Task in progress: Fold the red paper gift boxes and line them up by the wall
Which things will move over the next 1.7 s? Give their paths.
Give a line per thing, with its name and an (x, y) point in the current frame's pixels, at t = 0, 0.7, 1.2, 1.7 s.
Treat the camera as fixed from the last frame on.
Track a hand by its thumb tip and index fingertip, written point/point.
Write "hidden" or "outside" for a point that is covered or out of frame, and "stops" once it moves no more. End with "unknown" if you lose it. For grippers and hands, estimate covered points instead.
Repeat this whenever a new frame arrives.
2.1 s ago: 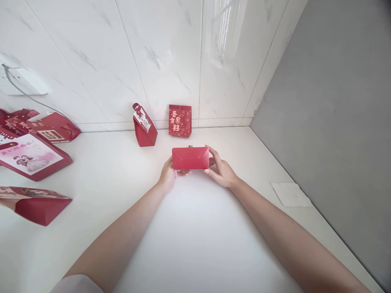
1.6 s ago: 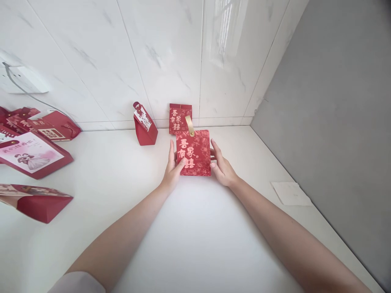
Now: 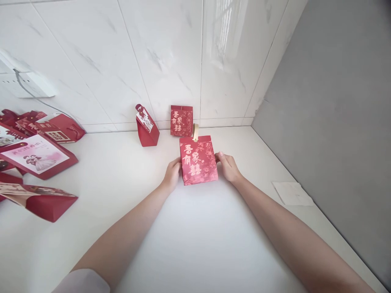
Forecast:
red floral gift box with gold handle: (199, 160) (187, 158) (175, 174) (158, 196)
left hand: (183, 160)/(189, 157) (174, 156)/(174, 145) (178, 157)/(170, 154) (131, 205)/(131, 198)
right hand: (218, 152)/(211, 163) (208, 161)/(205, 168) (187, 194)/(193, 200) (188, 198)/(193, 202)

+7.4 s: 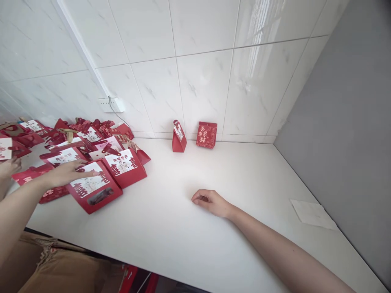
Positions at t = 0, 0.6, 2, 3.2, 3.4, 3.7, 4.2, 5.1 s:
large red gift box with window and white panel: (64, 157) (64, 157) (220, 158) (233, 154) (219, 157) (220, 159) (222, 162) (230, 167)
small red gift box with window: (93, 186) (191, 149) (203, 138) stops
small red gift box with white panel: (125, 168) (212, 137) (228, 134) stops
left hand: (100, 171)/(92, 161) (192, 138)/(190, 136) (209, 162)/(209, 151) (206, 160)/(214, 154) (199, 155)/(205, 148) (214, 159)/(210, 153) (219, 166)/(213, 159) (223, 171)/(219, 161)
right hand: (195, 201)/(194, 203) (195, 199)/(193, 201) (231, 160)/(229, 150) (227, 166)/(227, 156) (228, 163)/(230, 153) (229, 162)/(227, 153) (225, 159)/(225, 155) (231, 152)/(236, 154)

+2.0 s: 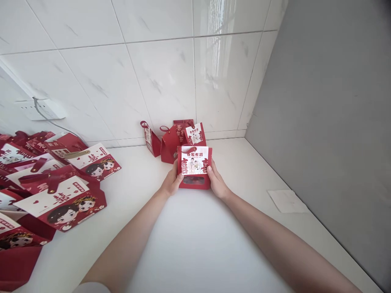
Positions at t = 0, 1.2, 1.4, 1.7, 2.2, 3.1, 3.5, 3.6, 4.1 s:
large red gift box with window and white panel: (195, 167) (209, 160) (193, 165) (195, 167) (198, 172) (207, 177) stops
left hand: (184, 172)/(184, 157) (180, 170)/(190, 161) (172, 165)/(178, 155) (190, 166)/(186, 159) (197, 173)/(189, 166) (201, 178)/(196, 168) stops
right hand: (208, 165)/(205, 154) (205, 173)/(204, 160) (205, 169)/(207, 156) (206, 167)/(203, 157) (201, 166)/(201, 161) (207, 158)/(212, 159) (208, 161)/(215, 159) (208, 161)/(213, 155) (204, 161)/(208, 163)

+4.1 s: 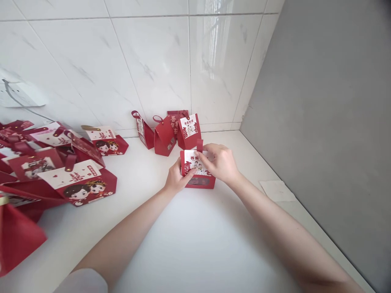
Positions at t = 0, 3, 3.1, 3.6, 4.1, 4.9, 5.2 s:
large red gift box with window and white panel: (198, 168) (185, 166) (185, 166) (185, 165) (187, 162) stops
red gift box with flower and white panel: hidden (131, 144) (131, 141) (151, 134) stops
red tapered gift box with cream panel: hidden (141, 146) (143, 145) (168, 137) stops
left hand: (195, 170)/(190, 162) (129, 145)/(113, 135) (138, 150)/(118, 142) (164, 157)/(157, 145) (177, 166)/(176, 156) (183, 167)/(182, 158) (174, 161)/(183, 158)
right hand: (197, 153)/(201, 155) (190, 178)/(188, 161) (191, 178)/(189, 161) (190, 178)/(189, 161) (194, 166)/(191, 157) (196, 164)/(192, 156) (198, 167)/(193, 156)

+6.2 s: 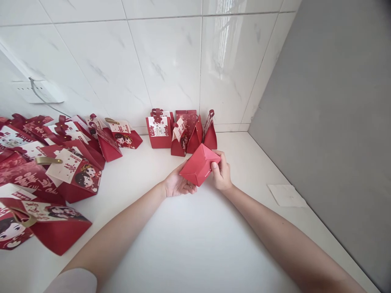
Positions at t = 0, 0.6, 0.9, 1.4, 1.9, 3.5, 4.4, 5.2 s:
large red gift box with window and white panel: (199, 165) (198, 164) (197, 165) (199, 154) (194, 150) (187, 152) stops
left hand: (187, 163)/(199, 179) (183, 160)/(205, 181) (183, 161)/(202, 179) (187, 166)/(200, 169) (181, 162)/(189, 150) (179, 158)/(193, 168) (178, 159)/(192, 159) (174, 157)/(186, 153)
right hand: (212, 162)/(210, 155) (206, 161)/(207, 149) (202, 167)/(209, 146) (200, 173)/(209, 149) (205, 171)/(197, 155) (197, 175)/(199, 152) (191, 186)/(197, 154) (201, 184)/(197, 157)

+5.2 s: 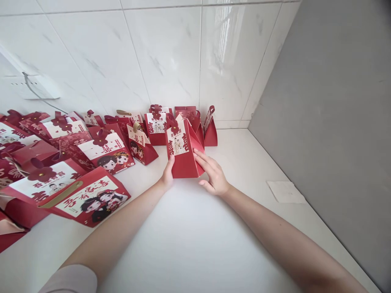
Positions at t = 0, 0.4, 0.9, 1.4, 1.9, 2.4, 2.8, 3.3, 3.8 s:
large red gift box with window and white panel: (184, 148) (193, 163) (196, 161) (190, 177) (186, 181) (188, 182) stops
left hand: (173, 154)/(185, 150) (184, 161)/(185, 152) (195, 167)/(192, 155) (183, 163)/(183, 160) (177, 173)/(171, 177) (183, 177)/(178, 176) (186, 169)/(184, 171) (194, 168)/(185, 171) (197, 165)/(187, 170)
right hand: (200, 181)/(196, 154) (198, 166)/(200, 149) (199, 171)/(199, 153) (208, 143)/(199, 142) (196, 164)/(191, 165) (198, 164)/(193, 167) (198, 164)/(184, 157) (201, 176)/(186, 153) (202, 175)/(188, 159)

